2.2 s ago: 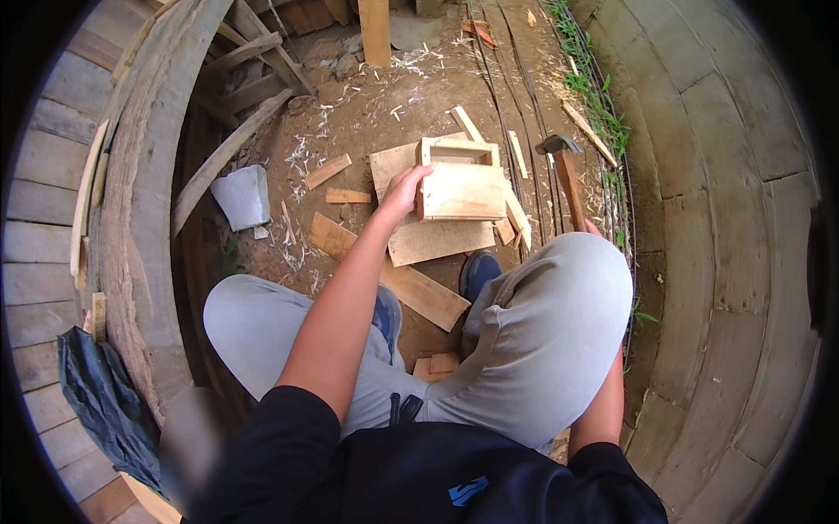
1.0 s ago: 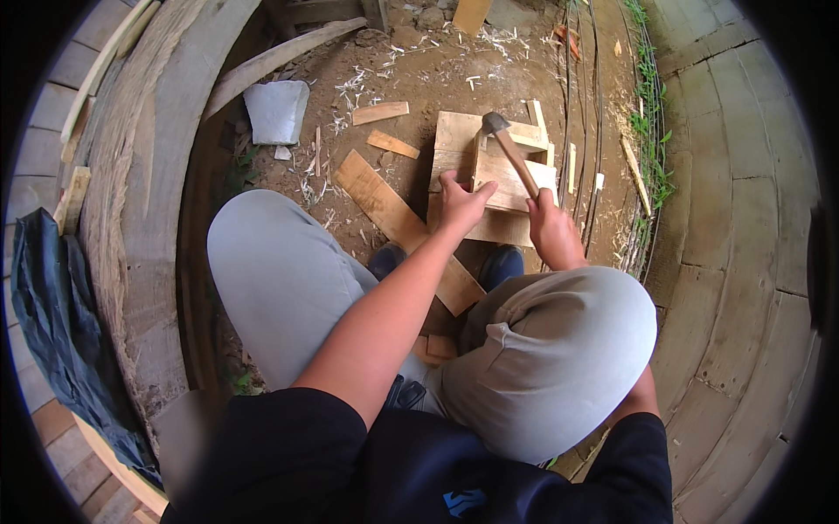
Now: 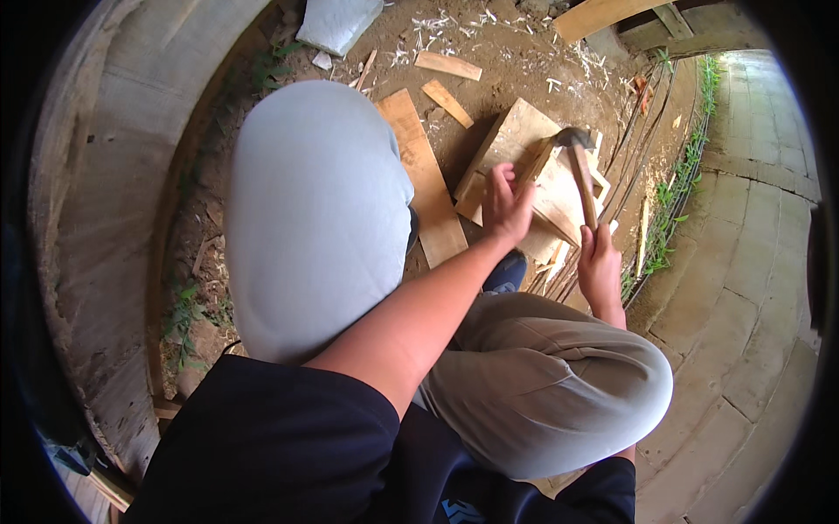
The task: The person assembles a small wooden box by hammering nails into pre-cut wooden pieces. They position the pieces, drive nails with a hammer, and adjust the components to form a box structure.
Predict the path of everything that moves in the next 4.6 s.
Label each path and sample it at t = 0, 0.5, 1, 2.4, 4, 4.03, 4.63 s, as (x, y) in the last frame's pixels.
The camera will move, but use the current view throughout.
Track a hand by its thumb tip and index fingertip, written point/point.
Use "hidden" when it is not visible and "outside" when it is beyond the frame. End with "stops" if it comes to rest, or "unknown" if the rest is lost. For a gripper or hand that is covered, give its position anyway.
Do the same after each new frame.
claw hammer with wooden handle: (582, 181) (586, 237) (594, 249) (620, 298) (625, 249) (624, 248) (595, 220)
left hand: (529, 182)/(507, 166) (461, 118)/(468, 116) (457, 118)/(467, 115) (545, 162)/(517, 141) (547, 182)/(521, 147) stops
right hand: (588, 232)/(593, 239) (584, 285)/(587, 282) (569, 277)/(577, 281) (581, 327)/(583, 331) (607, 284)/(603, 293) (607, 283)/(603, 292) (580, 258)/(579, 260)

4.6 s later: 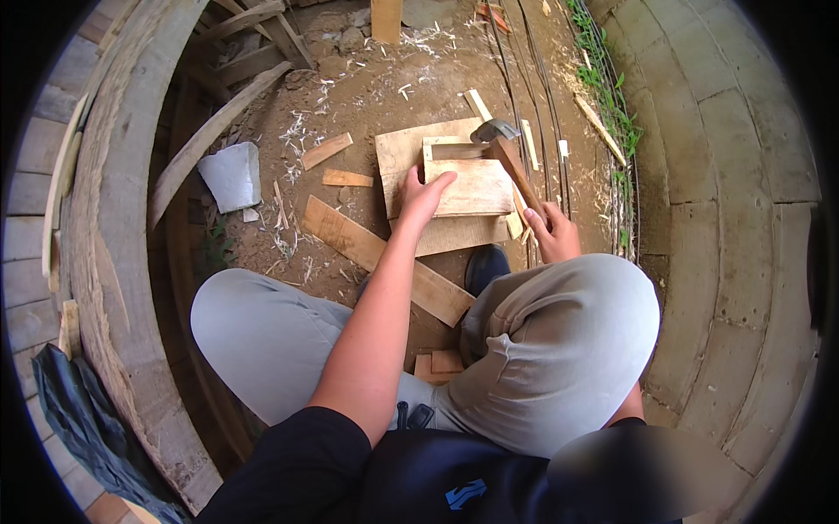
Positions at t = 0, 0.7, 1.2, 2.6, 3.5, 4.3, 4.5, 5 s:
claw hammer with wooden handle: (515, 169) (520, 193) (485, 127) (455, 127) (438, 122) (480, 145) (474, 138) (491, 141)
small wooden box: (467, 178) (468, 178) (469, 177) (474, 176) (478, 182) (474, 209) stops
left hand: (453, 175)/(420, 166) (458, 177)/(424, 167) (464, 177)/(421, 160) (468, 175)/(422, 159) (455, 163)/(436, 149) (465, 179)/(437, 171) stops
right hand: (526, 212)/(533, 212) (532, 237)/(544, 230) (533, 164)/(535, 141) (522, 130)/(501, 114) (482, 110)/(476, 116) (507, 135)/(533, 134) (510, 112)/(511, 120) (493, 101)/(482, 97)

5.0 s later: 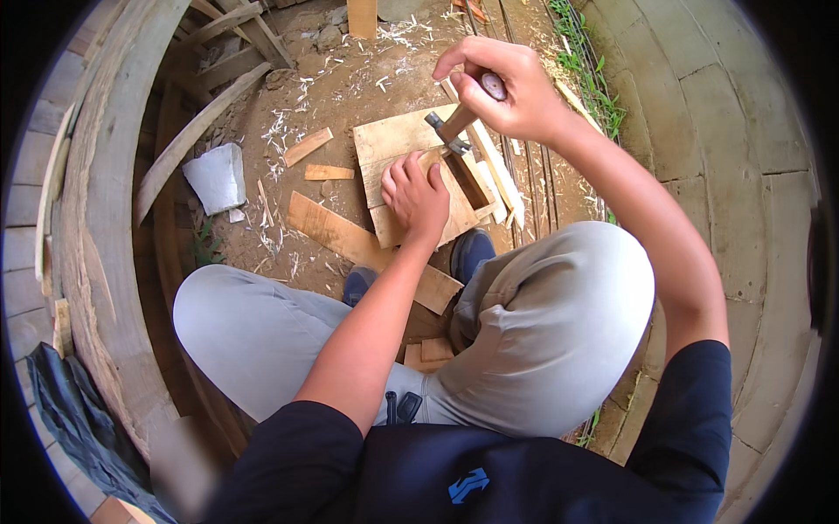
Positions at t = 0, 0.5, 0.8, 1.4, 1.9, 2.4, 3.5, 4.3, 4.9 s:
claw hammer with wooden handle: (461, 118) (474, 123) (465, 121) (475, 108) (499, 95) (491, 106) (515, 18) (584, 280) (614, 391)
small metal nail: hidden hidden hidden hidden hidden hidden (441, 113) (357, 173) (289, 177)
left hand: (437, 166)/(417, 152) (445, 166)/(425, 154) (444, 168)/(425, 159) (446, 183)/(428, 172) (446, 183)/(429, 164) (444, 185)/(423, 168) (449, 120)/(447, 130) (364, 178)/(362, 178) (329, 166)/(289, 178)
right hand: (461, 78)/(451, 76) (491, 54)/(488, 89) (476, 50)/(478, 88) (479, 84)/(503, 111) (463, 49)/(483, 88) (452, 23)/(470, 50) outside (765, 247)/(731, 292) (764, 364)/(735, 378)

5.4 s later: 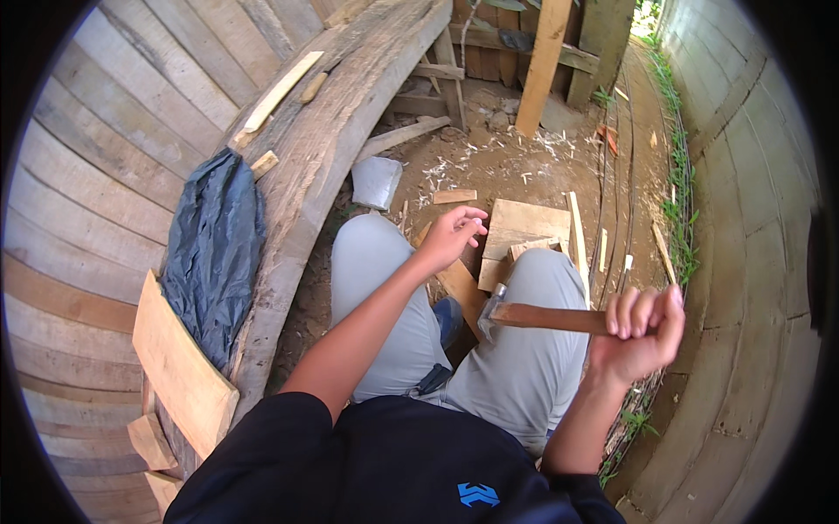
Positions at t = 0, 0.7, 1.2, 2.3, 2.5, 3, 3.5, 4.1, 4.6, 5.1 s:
claw hammer with wooden handle: (553, 318) hidden hidden (614, 201) (608, 208) (514, 140) (510, 170) (514, 163) stops
long thin wooden strip: (579, 244) (579, 244) (579, 244) (579, 244) (579, 244) (579, 244) (593, 235) (601, 235) stops
left hand: (478, 222)/(484, 217) (448, 182)/(457, 175) (294, 52)/(312, 35) unknown
right hand: (682, 287)/(659, 321) (500, 227)/(504, 250) (453, 257)/(456, 260) (710, 157)/(695, 171) (679, 128)/(672, 134) (606, 267)/(602, 262) (573, 297)/(571, 287) (604, 298)/(600, 290) (573, 302)/(573, 300) (587, 296)/(587, 295)

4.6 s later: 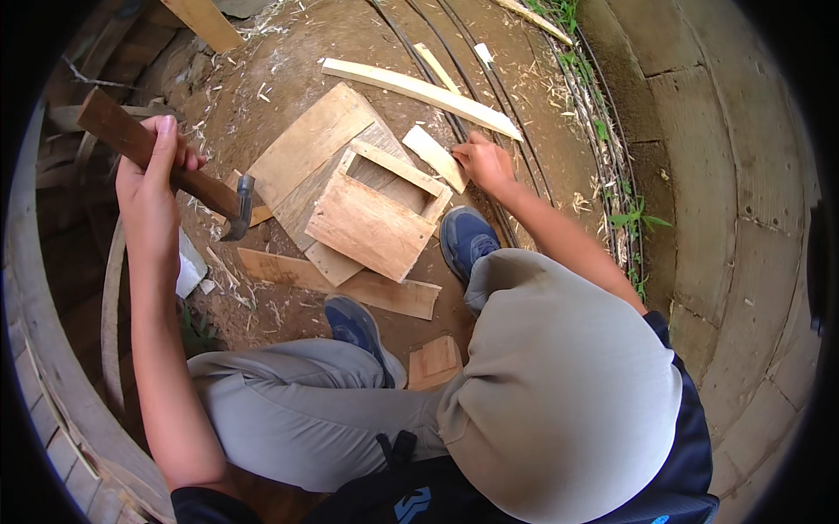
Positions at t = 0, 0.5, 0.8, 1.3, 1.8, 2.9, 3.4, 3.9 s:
claw hammer with wooden handle: (177, 170) (175, 166) (176, 170) (173, 168) (191, 184) (240, 162) (257, 150) (222, 161)
short flat wooden slat: (435, 159) (435, 159) (435, 159) (436, 153) (445, 98) (335, 138) (349, 122) (332, 131)
left hand: (169, 119)/(178, 125) (170, 117)/(179, 125) (168, 118)/(179, 128) (171, 119)/(182, 127) (223, 125)/(223, 137) (294, 143)/(285, 137) (310, 136)/(294, 137) (287, 135)/(271, 140)
right hand: (457, 154)/(455, 151) (468, 136)/(467, 134) (472, 157)/(466, 161) (462, 177)/(465, 159) (471, 130)/(499, 118) (376, 126)/(439, 104) (389, 99)/(436, 86) (390, 121)/(450, 144)

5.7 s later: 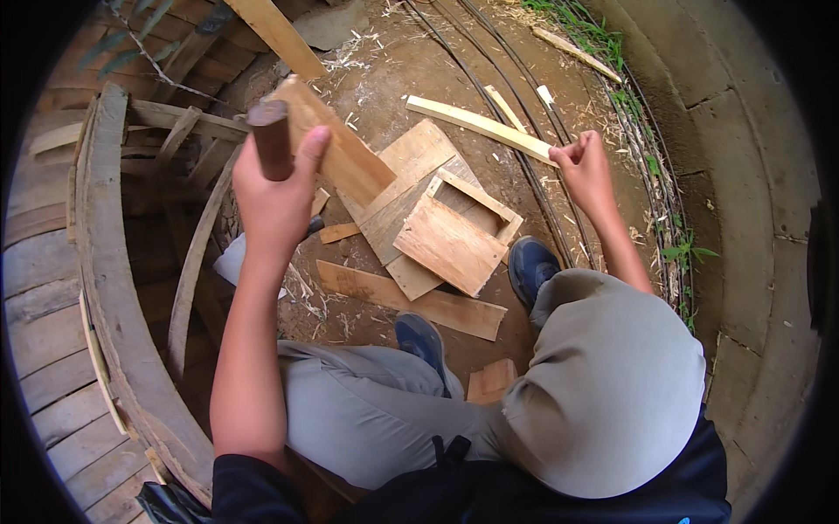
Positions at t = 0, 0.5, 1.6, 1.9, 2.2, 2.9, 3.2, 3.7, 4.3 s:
claw hammer with wooden handle: (278, 160) (370, 191) (404, 171) (410, 173) (409, 170) (393, 166) (395, 166) (394, 170) (388, 164)
short flat wooden slat: (334, 144) (455, 161) (468, 195) (471, 197) (466, 200) (457, 202) (457, 202) (458, 200) (464, 196)
left hand: (324, 122)/(304, 145) (408, 150)/(402, 156) (431, 192)/(425, 184) (432, 190)/(429, 170) (430, 182)/(423, 172) (416, 185)/(415, 171) (415, 184)/(415, 171) (415, 186)/(414, 170) (416, 189)/(406, 182)
right hand: (553, 149)/(574, 149) (484, 172)/(507, 145) (498, 203)/(519, 188) (495, 201)/(520, 186) (484, 200)/(511, 185) (502, 208)/(532, 195) (505, 213)/(530, 204) (505, 189)/(529, 186) (491, 163)/(487, 167)

